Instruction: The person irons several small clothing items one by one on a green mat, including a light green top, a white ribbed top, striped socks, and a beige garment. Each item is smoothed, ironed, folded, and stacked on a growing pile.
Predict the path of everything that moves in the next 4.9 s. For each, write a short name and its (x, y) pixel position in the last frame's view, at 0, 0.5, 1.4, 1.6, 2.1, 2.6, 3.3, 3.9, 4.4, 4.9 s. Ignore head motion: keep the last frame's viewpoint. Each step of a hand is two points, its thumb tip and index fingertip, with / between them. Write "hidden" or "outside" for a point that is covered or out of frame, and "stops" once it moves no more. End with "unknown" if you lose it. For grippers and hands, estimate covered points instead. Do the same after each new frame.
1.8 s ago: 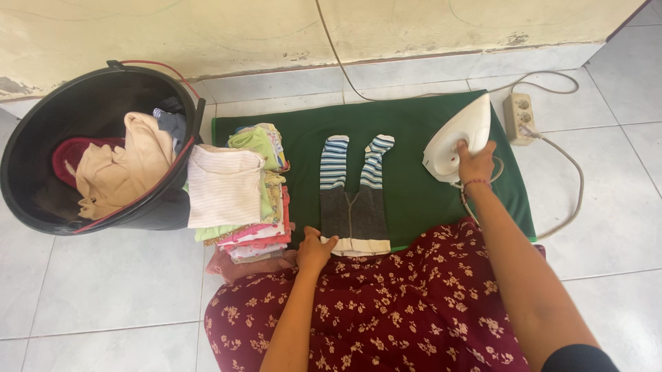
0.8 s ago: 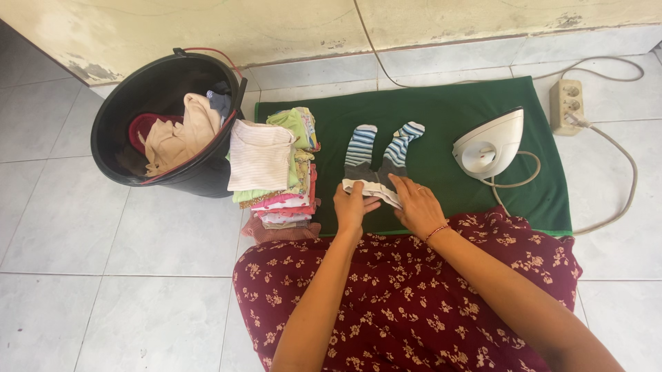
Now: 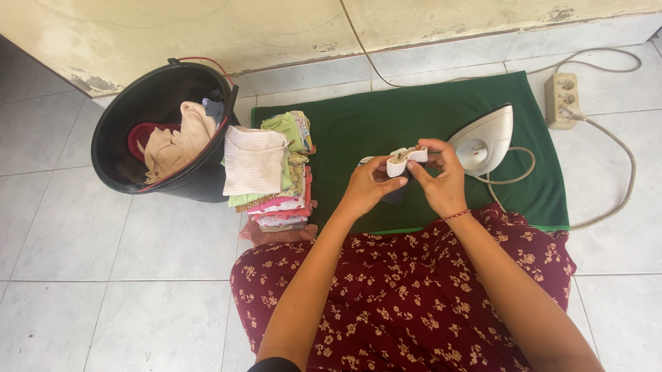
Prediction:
white clothes iron: (483, 143) (483, 143) (483, 143) (483, 143) (483, 143) (483, 143) (483, 143) (406, 153) (404, 193) (477, 180)
grey and blue striped socks: (398, 174) (396, 184) (406, 177) (407, 179) (396, 155) (360, 142) (386, 190) (379, 192) (358, 199) (384, 192)
left hand: (406, 180)/(399, 155) (399, 173)/(396, 164) (380, 161)/(395, 154) (386, 161)/(387, 147) (410, 141)/(388, 103) (346, 86)/(330, 82) (357, 204)/(345, 183) (340, 196)/(330, 178) (366, 214)/(350, 193) (365, 212)/(350, 192)
right hand: (410, 163)/(421, 142) (414, 163)/(422, 141) (428, 165)/(419, 152) (426, 162)/(421, 149) (419, 167)/(417, 151) (383, 205)/(380, 186) (497, 154)/(515, 151) (395, 154)/(405, 131) (386, 191)/(388, 168) (452, 170)/(466, 152)

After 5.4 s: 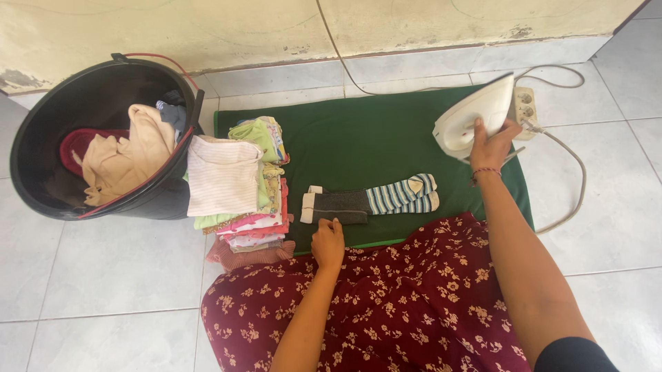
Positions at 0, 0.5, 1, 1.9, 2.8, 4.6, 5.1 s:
white clothes iron: (474, 119) (467, 140) (473, 143) (406, 201) (459, 130) hidden hidden
grey and blue striped socks: (369, 202) (369, 199) (363, 195) (372, 210) (391, 198) (222, 170) (222, 170)
left hand: (336, 219)/(334, 228) (332, 203)/(333, 215) (339, 184)/(327, 182) (334, 226)/(325, 220) (372, 193)/(364, 195) (178, 169)/(171, 164) (148, 162)/(140, 156)
right hand: (478, 121)/(502, 120) (466, 147)/(493, 140) (466, 147)/(493, 143) (382, 207)/(378, 186) (456, 137)/(481, 125) unknown

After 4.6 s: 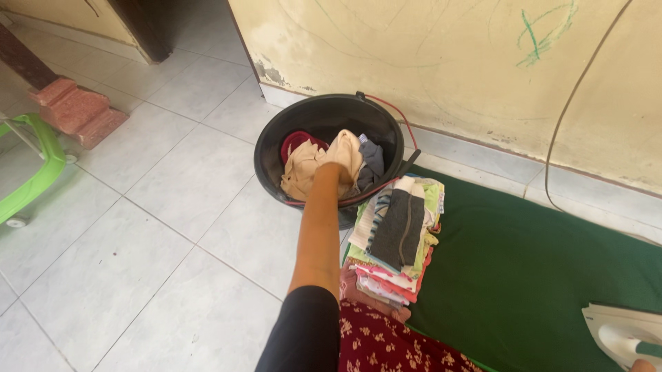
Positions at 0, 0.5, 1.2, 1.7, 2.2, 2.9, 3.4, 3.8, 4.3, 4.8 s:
white clothes iron: hidden hidden (641, 349) outside outside outside stops
beige garment: (319, 165) (312, 166) (372, 61) outside (567, 330) (539, 359) outside outside outside outside
left hand: (343, 188)/(339, 180) (326, 171)/(323, 163) outside outside (536, 325)/(535, 302) outside outside (649, 360)/(618, 331) (566, 323)/(536, 295) outside

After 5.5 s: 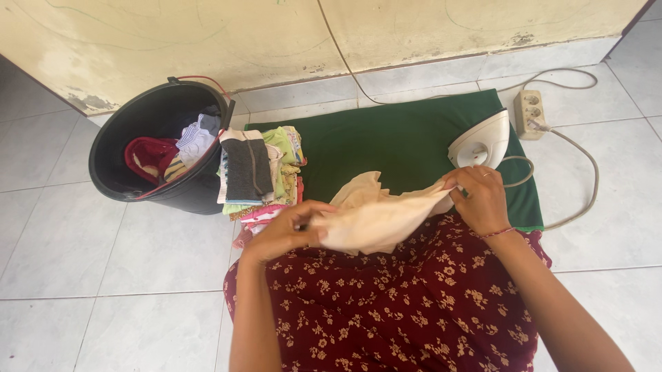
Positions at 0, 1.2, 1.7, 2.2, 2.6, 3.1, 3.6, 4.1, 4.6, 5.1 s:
beige garment: (378, 215) (359, 220) (364, 230) (362, 236) (364, 242) (359, 237) (359, 235) (366, 232) (361, 231) (368, 227)
left hand: (323, 224)/(330, 208) (394, 218)/(400, 222) (354, 207)/(351, 207) (324, 207)/(328, 212) (351, 229)/(349, 234) (344, 221)/(354, 240) (372, 222)/(367, 233) (357, 213)/(348, 214) (371, 236)/(361, 233) (355, 214)/(344, 205)
right hand: (448, 189)/(448, 189) (403, 234)/(405, 227) (404, 261)/(397, 249) (401, 290)/(390, 287) (381, 253)/(375, 253) (398, 241)/(383, 235) (401, 254)/(382, 247) (395, 236)/(385, 227) (390, 218)/(382, 214) (403, 186)/(393, 179)

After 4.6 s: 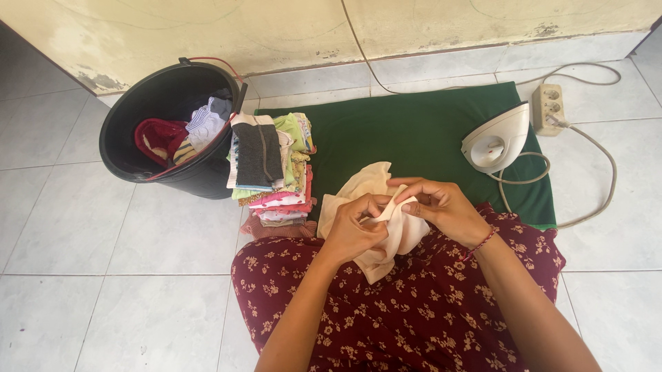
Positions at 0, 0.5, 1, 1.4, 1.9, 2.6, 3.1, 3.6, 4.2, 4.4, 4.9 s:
beige garment: (374, 219) (383, 215) (401, 152) (437, 113) (423, 75) (417, 100) (419, 106) (418, 88) (424, 53) (401, 172) (396, 209)
left hand: (384, 225)/(374, 221) (368, 202)/(358, 193) (324, 135)/(318, 135) (299, 111)/(295, 110) outside outside (214, 3)/(200, 3) (207, 17)/(194, 14) (111, 27)/(128, 19) (220, 194)/(220, 193) (305, 202)/(294, 178)
right hand: (404, 207)/(397, 203) (420, 175)/(411, 167) (508, 48)/(505, 40) outside outside outside outside outside outside/(646, 131) (607, 237)/(590, 234) (519, 248)/(503, 235)

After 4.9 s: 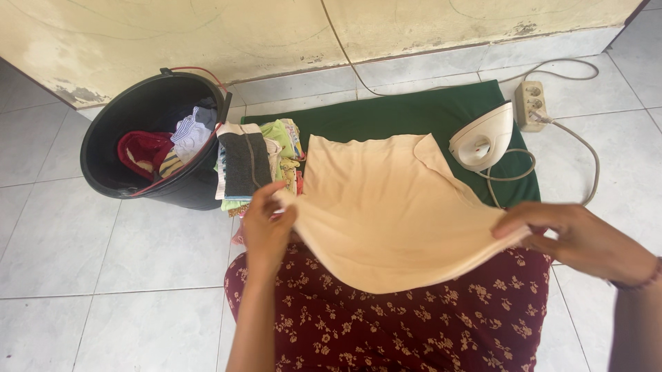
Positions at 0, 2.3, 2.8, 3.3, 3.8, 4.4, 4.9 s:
white clothes iron: (482, 138) (482, 138) (482, 138) (474, 134) (372, 148) (355, 109) (366, 120)
beige garment: (385, 212) (389, 70) (372, 171) (367, 176) (361, 180) (363, 181) (357, 176)
left hand: (294, 208)/(282, 184) (287, 13)/outside (327, 227)/(323, 231) (350, 253)/(331, 232) (350, 245)/(329, 234) (353, 262)/(329, 236) (349, 251)/(319, 229)
right hand: (506, 245)/(490, 233) (552, 35)/(558, 32) (379, 248)/(375, 240) (485, 151)/(515, 147) (382, 169)/(391, 151) (359, 124)/(370, 108) (374, 138)/(381, 122)

